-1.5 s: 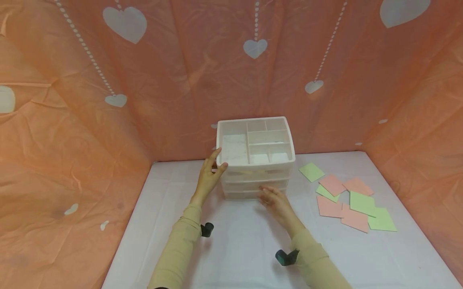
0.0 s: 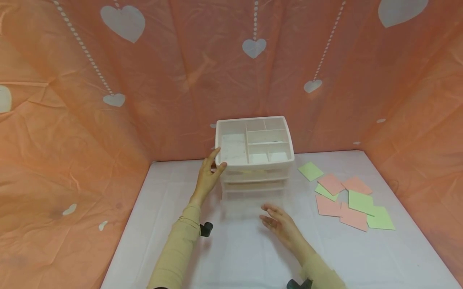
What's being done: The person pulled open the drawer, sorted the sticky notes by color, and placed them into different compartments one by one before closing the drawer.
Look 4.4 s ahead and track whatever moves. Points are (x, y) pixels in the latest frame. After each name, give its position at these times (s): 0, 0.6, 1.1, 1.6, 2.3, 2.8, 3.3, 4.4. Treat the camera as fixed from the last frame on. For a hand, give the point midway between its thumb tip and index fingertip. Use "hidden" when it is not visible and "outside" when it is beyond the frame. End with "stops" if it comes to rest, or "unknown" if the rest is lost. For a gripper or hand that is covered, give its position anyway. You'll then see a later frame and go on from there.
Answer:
right hand: (263, 207) (265, 216) (266, 218) (275, 216) (317, 201) (332, 201) (336, 208) (336, 215)

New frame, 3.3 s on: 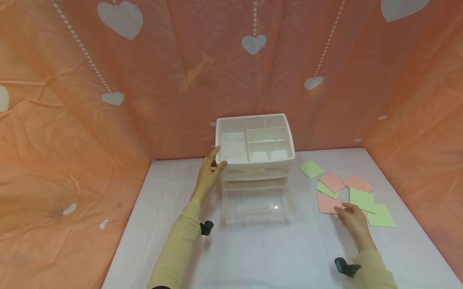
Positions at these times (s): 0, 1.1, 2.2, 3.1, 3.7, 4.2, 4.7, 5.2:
pink sticky note: (328, 204) (330, 204) (327, 203) (331, 207) (329, 203) (326, 193) (311, 187) (283, 185)
right hand: (337, 206) (337, 213) (332, 215) (340, 213) (341, 205) (339, 196) (324, 188) (296, 185)

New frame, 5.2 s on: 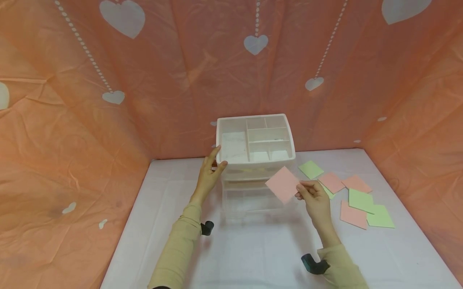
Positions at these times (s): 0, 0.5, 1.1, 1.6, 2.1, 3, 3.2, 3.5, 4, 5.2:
pink sticky note: (284, 185) (259, 187) (248, 193) (246, 196) stops
right hand: (296, 185) (270, 186) (257, 188) (254, 191) (251, 191) (261, 187) (268, 184) (283, 182) (312, 186) (357, 215)

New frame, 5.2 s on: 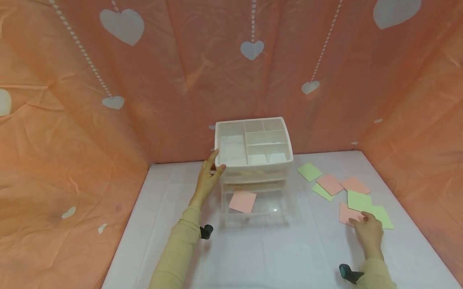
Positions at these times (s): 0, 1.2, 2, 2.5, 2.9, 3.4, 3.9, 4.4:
pink sticky note: (352, 215) (352, 215) (351, 216) (347, 216) (344, 208) (337, 200) (330, 194) (318, 190)
right hand: (355, 216) (360, 229) (361, 223) (359, 219) (355, 211) (351, 202) (341, 194) (329, 189)

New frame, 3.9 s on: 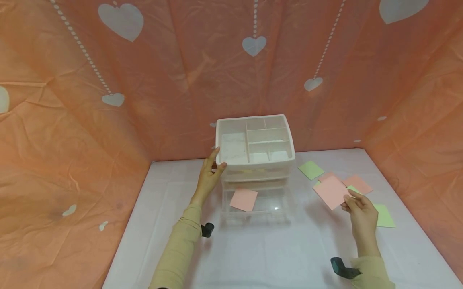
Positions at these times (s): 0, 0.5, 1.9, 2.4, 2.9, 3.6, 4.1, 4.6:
pink sticky note: (332, 193) (320, 189) (267, 191) (263, 195) (259, 198) (255, 198) stops
right hand: (343, 193) (331, 188) (276, 187) (271, 188) (267, 191) (264, 190) (268, 187) (291, 179)

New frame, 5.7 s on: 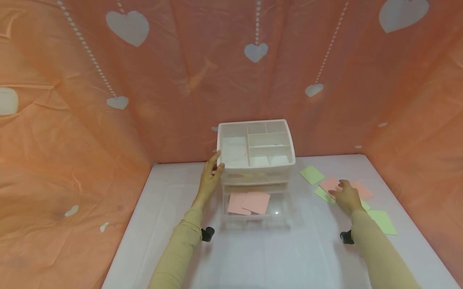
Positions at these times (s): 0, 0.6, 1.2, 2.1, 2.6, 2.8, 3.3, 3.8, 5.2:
pink sticky note: (331, 187) (330, 188) (329, 190) (324, 194) (323, 197) (323, 197) (323, 197) stops
right hand: (332, 186) (333, 191) (334, 197) (327, 199) (326, 202) (327, 201) (330, 198) (328, 198) (332, 198)

